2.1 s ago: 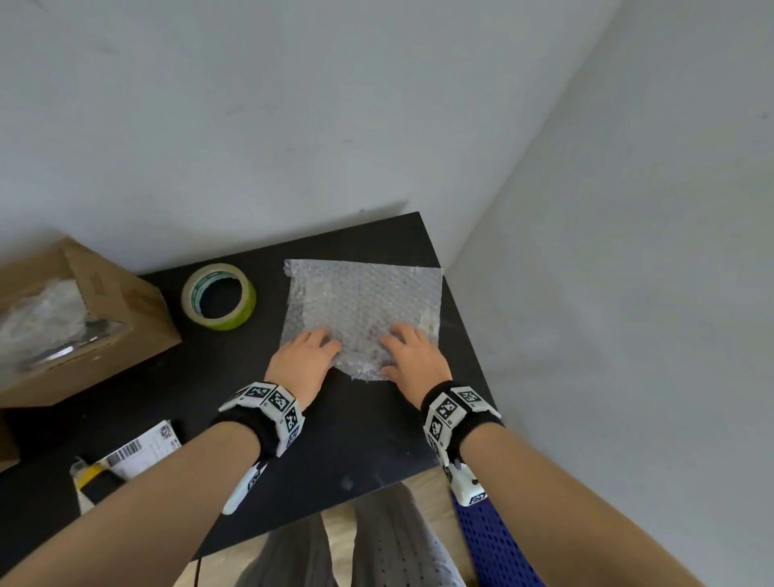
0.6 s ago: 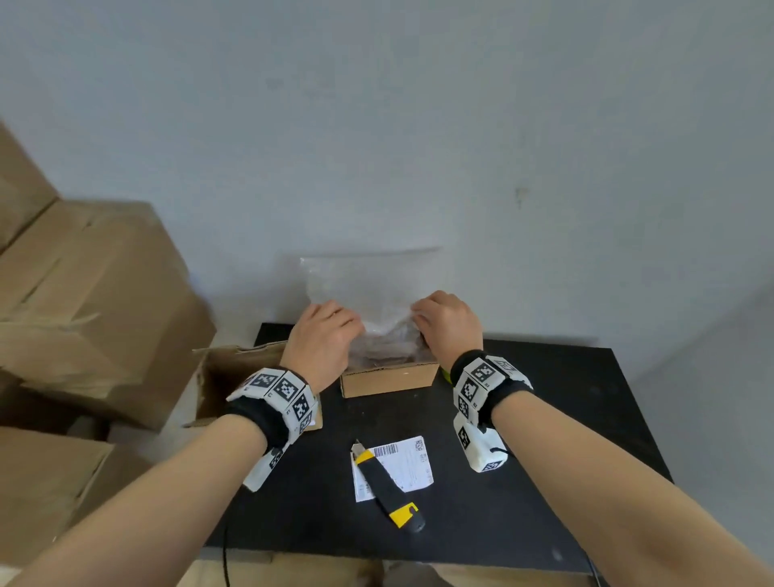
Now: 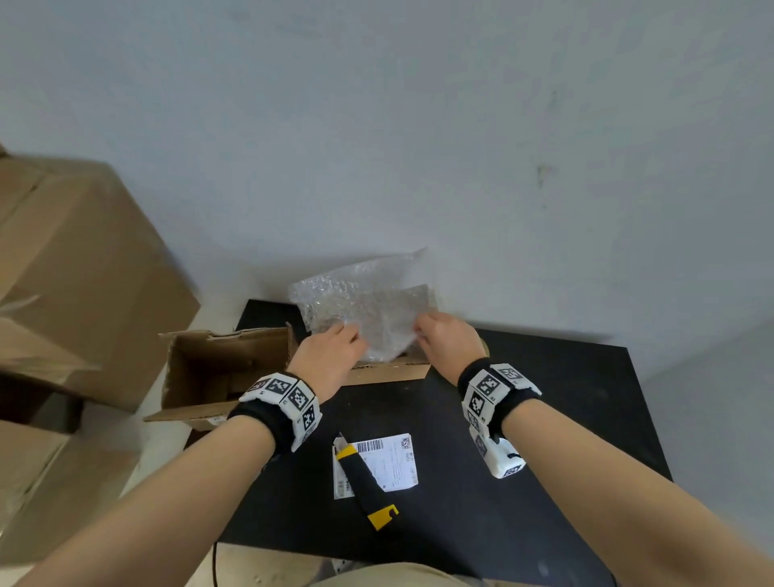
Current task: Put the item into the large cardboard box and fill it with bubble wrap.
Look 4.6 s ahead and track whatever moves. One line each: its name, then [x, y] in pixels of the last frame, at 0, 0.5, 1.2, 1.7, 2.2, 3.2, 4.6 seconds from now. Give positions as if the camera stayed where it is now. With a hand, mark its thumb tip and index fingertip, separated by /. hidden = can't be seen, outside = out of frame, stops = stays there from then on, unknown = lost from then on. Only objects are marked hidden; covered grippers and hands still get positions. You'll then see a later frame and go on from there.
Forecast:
bubble wrap sheet: [366, 303] [362, 304] [368, 306] [369, 313] [369, 311] [378, 332] [365, 318]
left hand: [348, 355]/[366, 337] [357, 358]/[361, 346] [368, 359]/[361, 343] [375, 366]/[363, 354] [359, 348]/[362, 334] [343, 356]/[348, 350] [388, 351]/[381, 325]
right hand: [424, 335]/[418, 331] [415, 333]/[405, 330] [435, 334]/[428, 327] [413, 353]/[416, 358] [427, 338]/[416, 322] [430, 343]/[413, 344] [389, 330]/[397, 307]

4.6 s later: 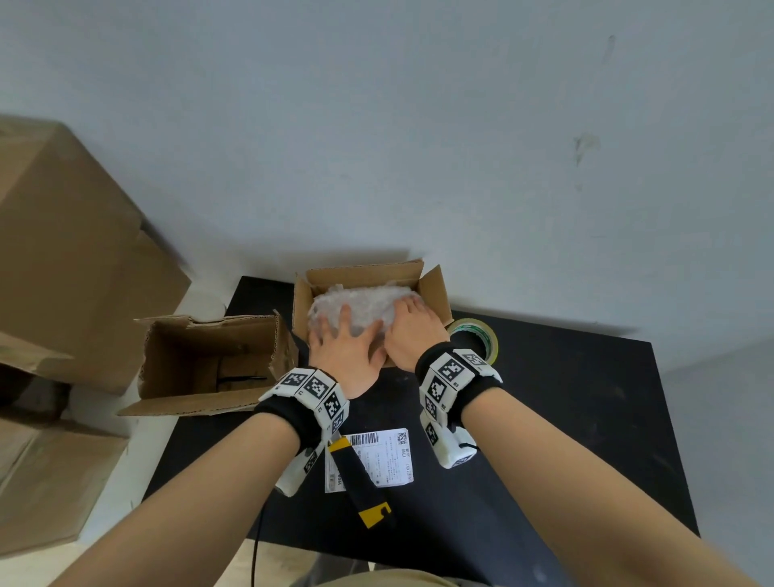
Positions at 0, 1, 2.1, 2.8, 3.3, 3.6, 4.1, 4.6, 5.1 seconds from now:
bubble wrap sheet: [363, 306] [362, 305] [382, 319] [383, 322] [385, 322] [386, 326] [377, 320] [378, 324] [393, 320]
large cardboard box: [369, 312] [369, 312] [369, 312] [387, 337] [387, 336] [386, 340] [379, 335] [379, 335] [386, 336]
left hand: [386, 345]/[380, 314] [362, 320]/[359, 295] [369, 359]/[363, 348] [366, 365]/[366, 335] [367, 367]/[376, 340] [370, 370]/[376, 342] [369, 369]/[373, 344] [372, 372]/[378, 340] [370, 369]/[352, 297]
right hand: [389, 321]/[399, 294] [388, 323]/[400, 298] [392, 342]/[385, 336] [431, 340]/[422, 339] [417, 355]/[396, 342] [425, 363]/[419, 353] [382, 343]/[390, 306] [378, 343]/[392, 313] [430, 356]/[436, 320]

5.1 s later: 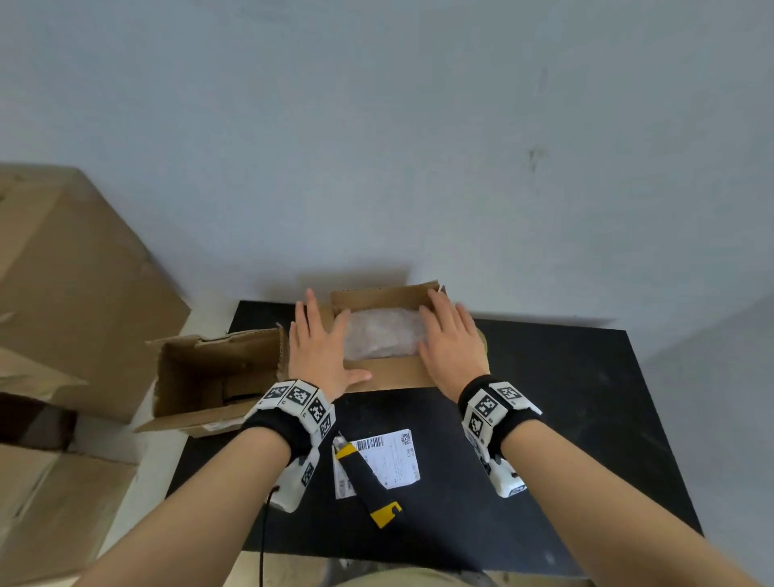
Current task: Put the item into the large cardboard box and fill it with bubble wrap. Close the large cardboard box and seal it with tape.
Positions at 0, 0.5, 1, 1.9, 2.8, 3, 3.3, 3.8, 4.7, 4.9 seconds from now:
large cardboard box: [382, 339] [386, 344] [387, 338] [393, 334] [416, 337] [415, 336] [417, 335] [419, 334] [416, 345] [415, 346]
yellow-green tape roll: [481, 340] [481, 340] [481, 340] [481, 340] [481, 340] [481, 340] [502, 334] [501, 336] [498, 298] [489, 295]
left hand: [370, 371]/[348, 306] [378, 378]/[358, 326] [369, 358]/[362, 331] [365, 342]/[361, 300] [419, 362]/[420, 319] [424, 353]/[430, 321] [421, 351]/[428, 320] [426, 352]/[430, 319] [417, 365]/[415, 320] [417, 362]/[419, 326]
right hand: [424, 354]/[427, 321] [419, 349]/[427, 324] [427, 361]/[431, 317] [428, 345]/[423, 304] [450, 356]/[449, 321] [451, 355]/[451, 329] [490, 360]/[483, 344] [493, 369]/[480, 357] [505, 299]/[497, 290] [500, 296]/[490, 285]

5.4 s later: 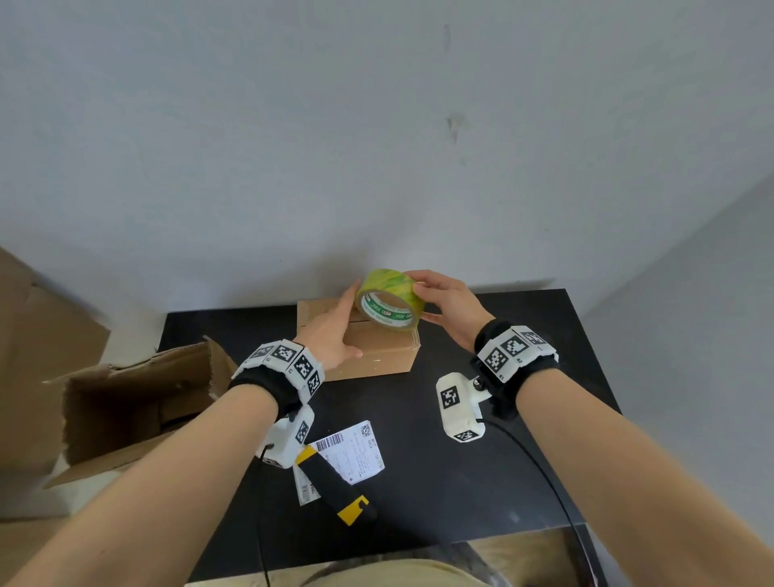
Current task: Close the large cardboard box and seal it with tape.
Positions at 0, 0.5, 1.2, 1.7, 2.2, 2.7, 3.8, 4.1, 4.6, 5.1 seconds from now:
yellow-green tape roll: [389, 298] [389, 306] [380, 307] [388, 309] [388, 290] [381, 289] [380, 302] [373, 301] [372, 295] [370, 295]
left hand: [367, 351]/[355, 281] [371, 312]/[365, 294] [382, 304]/[372, 301] [384, 317]/[376, 318] [398, 325]/[373, 325] [400, 331]/[374, 252] [406, 344]/[373, 264] [403, 340]/[364, 264] [395, 335]/[358, 260] [395, 336]/[361, 257]
right hand: [414, 289]/[399, 278] [412, 292]/[401, 296] [391, 305]/[386, 271] [394, 311]/[408, 275] [400, 299]/[397, 284] [386, 297]/[384, 298] [383, 316]/[376, 304] [377, 312]/[372, 302] [371, 312]/[369, 295] [373, 309]/[359, 295]

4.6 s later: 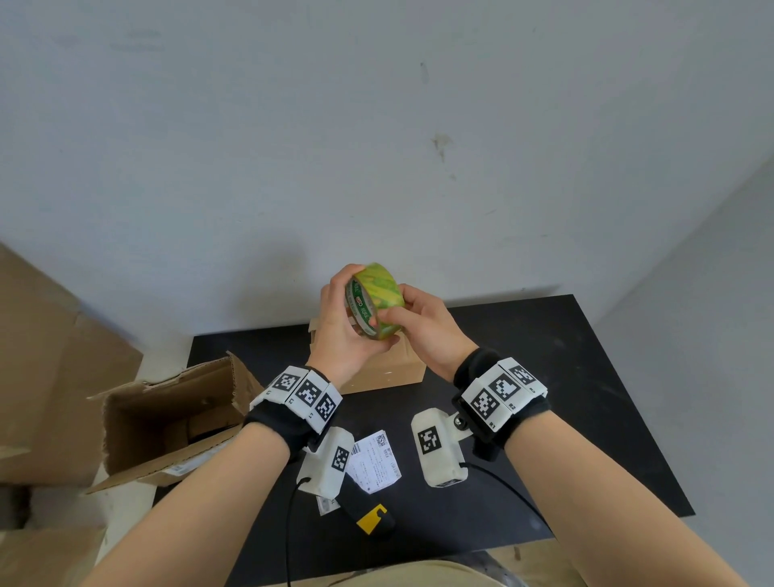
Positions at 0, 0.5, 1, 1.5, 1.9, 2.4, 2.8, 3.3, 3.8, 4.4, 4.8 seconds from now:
yellow-green tape roll: [375, 300] [373, 300] [371, 305] [361, 304] [361, 309] [364, 313] [362, 308] [358, 295] [362, 314] [357, 300] [357, 300]
left hand: [400, 339]/[362, 271] [399, 339]/[364, 268] [396, 343]/[362, 270] [377, 315]/[345, 289] [361, 303]/[346, 294] [362, 303]/[345, 297] [358, 295]/[346, 288] [388, 329]/[346, 261] [386, 326]/[352, 274] [386, 334]/[341, 275] [388, 333]/[337, 281]
right hand: [375, 316]/[372, 301] [376, 313]/[364, 301] [373, 311]/[363, 306] [382, 292]/[380, 278] [387, 295]/[367, 296] [401, 316]/[373, 306] [388, 305]/[370, 289] [386, 290]/[374, 284] [402, 316]/[403, 310] [385, 300]/[367, 291] [385, 302]/[360, 290]

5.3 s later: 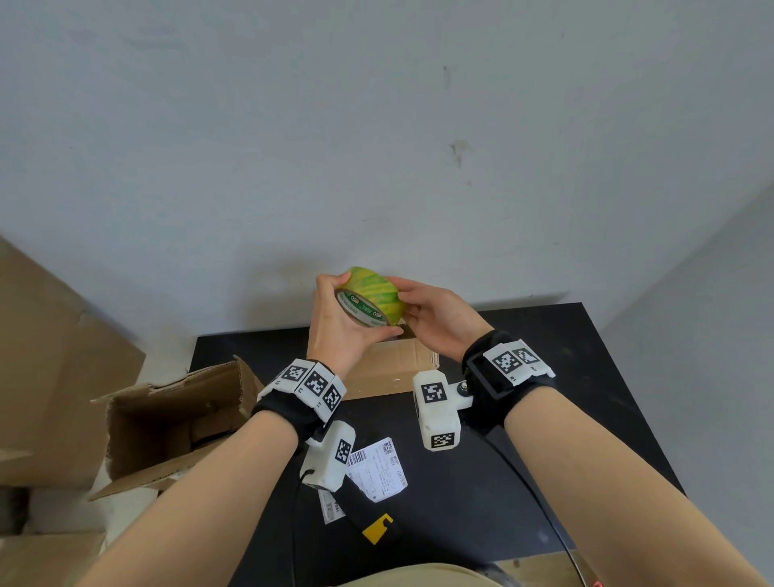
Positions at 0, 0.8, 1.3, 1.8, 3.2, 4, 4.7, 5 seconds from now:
yellow-green tape roll: [369, 298] [375, 301] [376, 312] [369, 313] [352, 321] [342, 329] [354, 325] [356, 327]
left hand: [404, 332]/[351, 281] [405, 331]/[365, 275] [406, 337]/[366, 286] [392, 332]/[358, 283] [327, 336]/[327, 316] [322, 335]/[324, 329] [334, 331]/[337, 319] [338, 337]/[342, 324]
right hand: [399, 297]/[374, 284] [408, 292]/[399, 289] [413, 328]/[416, 324] [400, 309]/[399, 309] [415, 306]/[419, 308] [425, 315]/[430, 319] [424, 319]/[439, 327] [438, 324]/[443, 327]

